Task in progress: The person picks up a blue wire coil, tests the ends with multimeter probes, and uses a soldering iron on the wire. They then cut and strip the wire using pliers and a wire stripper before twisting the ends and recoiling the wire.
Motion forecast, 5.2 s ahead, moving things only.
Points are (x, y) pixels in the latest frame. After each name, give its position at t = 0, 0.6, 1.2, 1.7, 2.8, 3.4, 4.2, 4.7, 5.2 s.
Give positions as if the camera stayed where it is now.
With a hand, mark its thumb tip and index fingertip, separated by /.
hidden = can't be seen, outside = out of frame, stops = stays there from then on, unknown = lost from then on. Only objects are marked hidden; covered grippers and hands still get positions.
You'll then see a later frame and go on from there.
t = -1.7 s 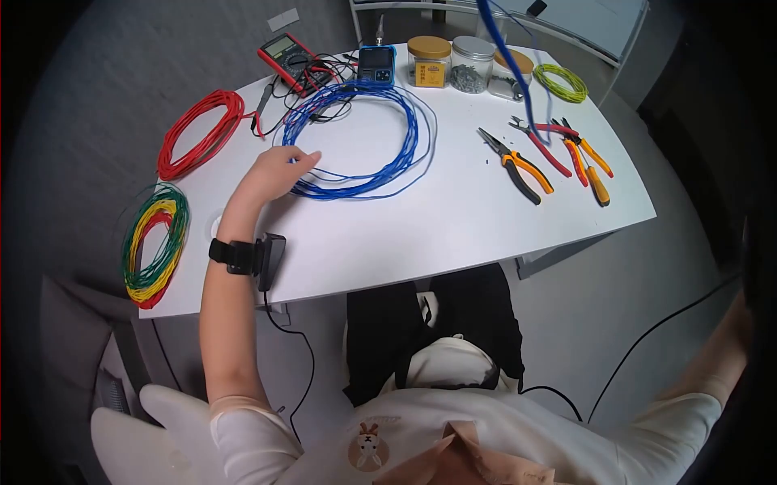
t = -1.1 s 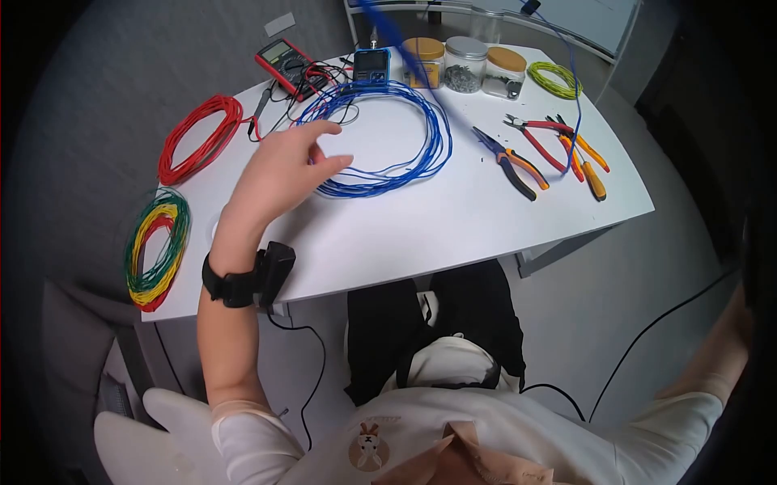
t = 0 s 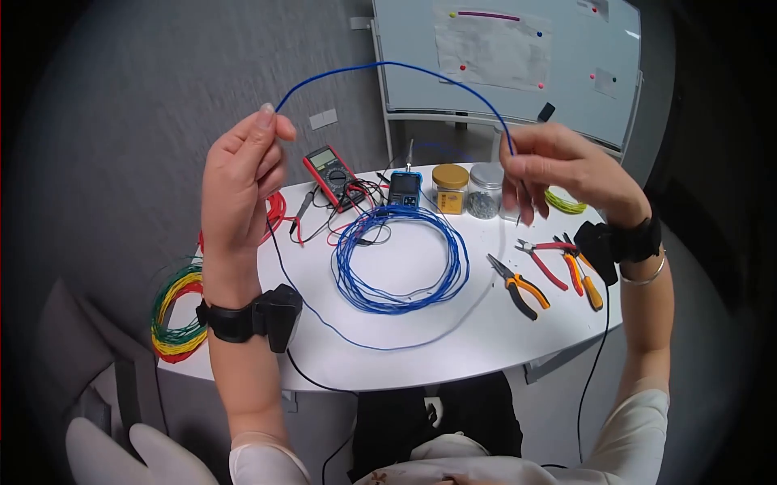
blue wire coil: (399, 255) (394, 207) (423, 215) (393, 198) (379, 211) (397, 211) (392, 209) (400, 201) (383, 203)
left hand: (260, 109)/(289, 133) (274, 130)/(300, 136) (437, 182)/(434, 146) (351, 135)/(379, 141) (351, 128)/(391, 140) (388, 155)/(395, 185) (368, 141)/(370, 175) (368, 138)/(379, 169) (284, 131)/(306, 145)
right hand: (510, 161)/(520, 184) (522, 112)/(502, 113) (496, 126)/(486, 125) (448, 142)/(426, 127) (392, 209)/(403, 203) (475, 142)/(471, 142) (480, 136)/(476, 119) (461, 152)/(460, 129) (373, 248)/(381, 225)

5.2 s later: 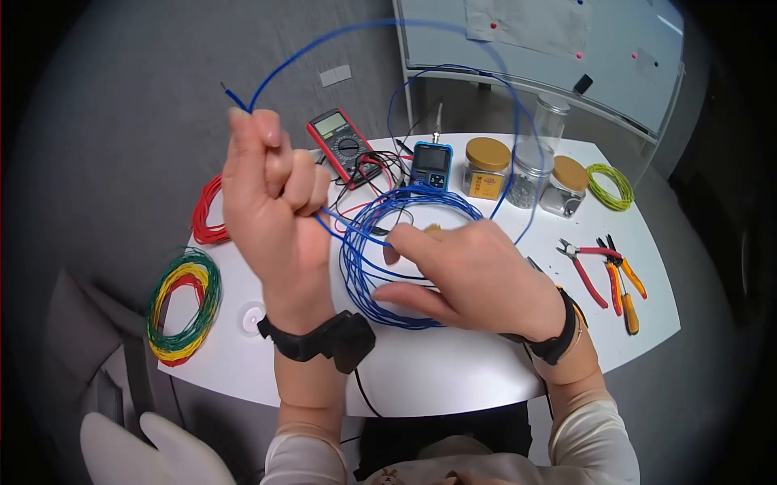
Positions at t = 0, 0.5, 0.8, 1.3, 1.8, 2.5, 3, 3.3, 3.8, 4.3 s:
blue wire coil: (407, 236) (408, 248) (429, 252) (432, 257) (438, 279) (439, 260) (446, 259) (437, 255) (443, 255) (444, 251)
left hand: (228, 120)/(266, 141) (346, 107)/(389, 142) (405, 123)/(416, 186) (426, 138)/(437, 204) (465, 169)/(476, 243) (451, 185)/(451, 240) (455, 199)/(449, 247) (405, 145)/(430, 209) (445, 167)/(447, 224) (435, 168)/(437, 222)
right hand: (388, 296)/(401, 256) (439, 209)/(435, 129) (539, 149)/(480, 120) (463, 178)/(442, 142) (502, 197)/(484, 167) (496, 202)/(486, 180) (493, 222)/(502, 177) (495, 184)/(499, 141) (507, 162)/(499, 143) (526, 165)/(518, 152)

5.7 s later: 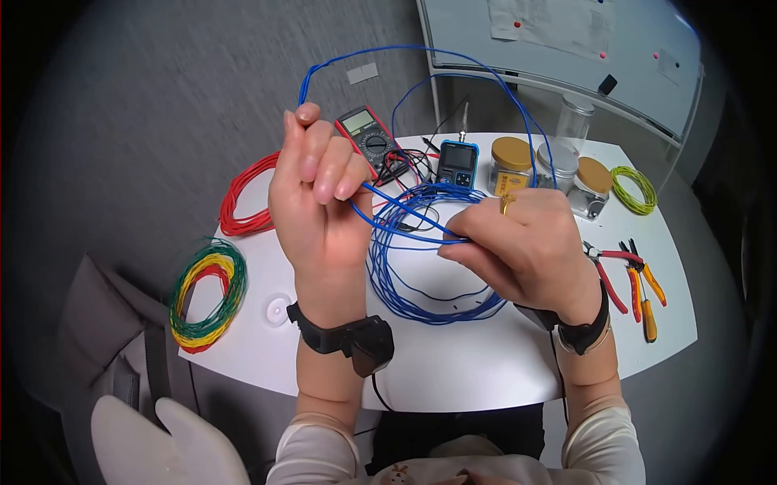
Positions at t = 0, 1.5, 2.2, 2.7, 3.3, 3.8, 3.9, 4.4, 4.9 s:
blue wire coil: (431, 236) (454, 243) (472, 254) (446, 247) (456, 262) (454, 239) (453, 238) (444, 240) (443, 233)
left hand: (283, 120)/(295, 117) (327, 124)/(376, 179) (492, 211)/(451, 233) (379, 183)/(409, 203) (472, 213)/(470, 210) (322, 163)/(370, 166) (283, 160)/(340, 158) (264, 145)/(322, 174) (268, 114)/(320, 136)
right hand: (452, 256)/(466, 237) (605, 166)/(580, 161) (517, 241)/(528, 212) (580, 177)/(563, 165) (511, 216)/(517, 200) (576, 180)/(562, 162) (581, 180)/(567, 160) (640, 153)/(596, 119) (621, 138)/(560, 169)

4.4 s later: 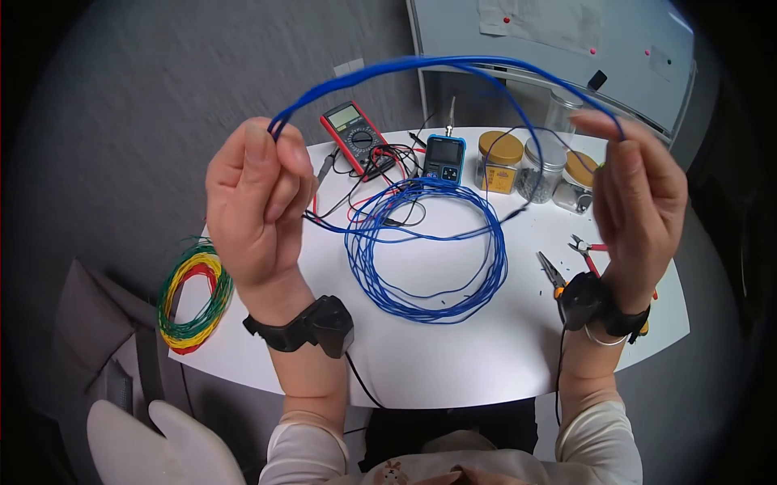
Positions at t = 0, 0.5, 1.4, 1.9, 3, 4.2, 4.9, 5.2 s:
blue wire coil: (426, 233) (425, 225) (440, 248) (433, 232) (432, 233) (429, 236) (416, 244) (408, 255)
left hand: (239, 139)/(299, 167) (245, 108)/(298, 128) (432, 175)/(434, 184) (352, 113)/(374, 132) (309, 117)/(338, 144) (199, 121)/(254, 134) (237, 103)/(306, 114) (322, 121)/(394, 187)
right hand: (632, 141)/(584, 107) (612, 125)/(548, 158) (524, 180)/(510, 200) (542, 176)/(539, 151) (544, 176)/(547, 153) (552, 134)/(516, 127) (546, 130)/(534, 154) (489, 162)/(507, 165)

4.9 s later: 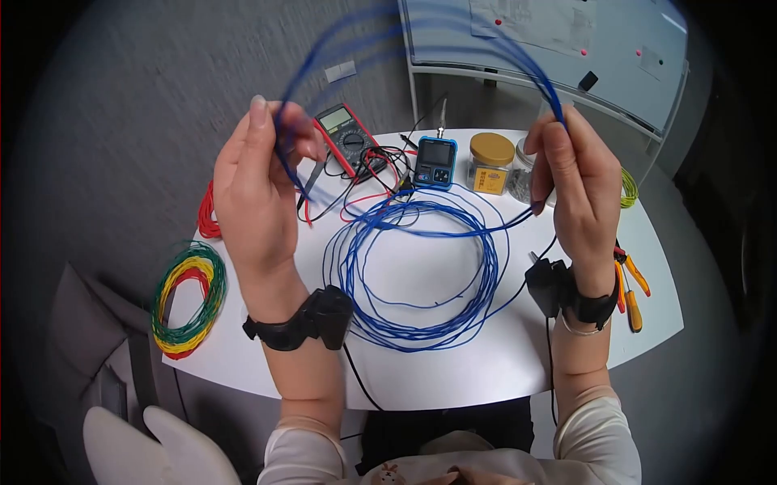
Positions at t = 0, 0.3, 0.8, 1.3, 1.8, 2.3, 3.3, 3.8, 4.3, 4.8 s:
blue wire coil: (416, 242) (407, 254) (417, 248) (441, 240) (439, 248) (446, 257) (447, 249) (456, 253) (476, 246) (503, 254)
left hand: (236, 101)/(304, 114) (324, 119)/(393, 187) (303, 123)/(356, 174) (290, 101)/(348, 136) (334, 124)/(366, 156) (422, 171)/(414, 148) (197, 122)/(253, 138) (240, 105)/(285, 128) (330, 140)/(322, 108) (494, 191)/(497, 207)
right hand: (543, 130)/(530, 154) (486, 162)/(504, 165) (529, 140)/(525, 153) (577, 132)/(541, 159) (522, 162)/(505, 153) (480, 193)/(476, 203) (532, 136)/(481, 140) (570, 134)/(480, 135) (670, 133)/(639, 136) (716, 166)/(689, 154)

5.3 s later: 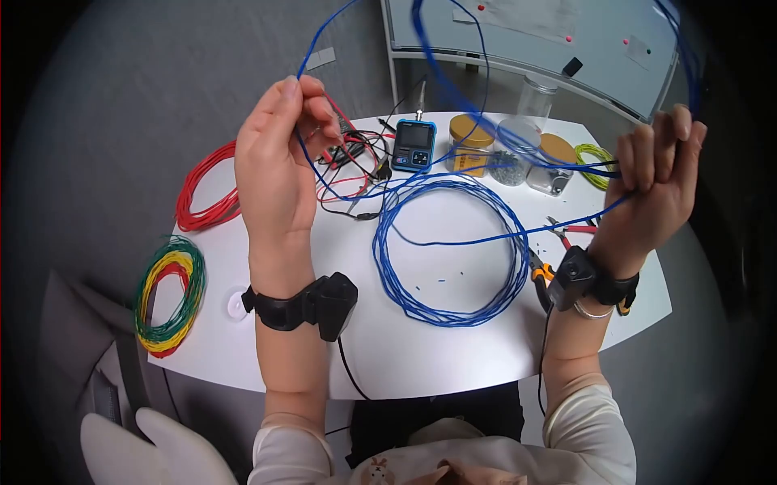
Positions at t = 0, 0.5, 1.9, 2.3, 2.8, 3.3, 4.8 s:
blue wire coil: (450, 236) (446, 242) (450, 255) (472, 260) (478, 243) (470, 231) (463, 201)
left hand: (282, 83)/(317, 89) (237, 94)/(267, 81) (248, 104)/(242, 65) (457, 228)/(447, 190) (370, 136)/(384, 182) (397, 156)/(387, 176) (259, 104)/(292, 135)
right hand: (704, 138)/(683, 133) (727, 163)/(715, 167) unknown

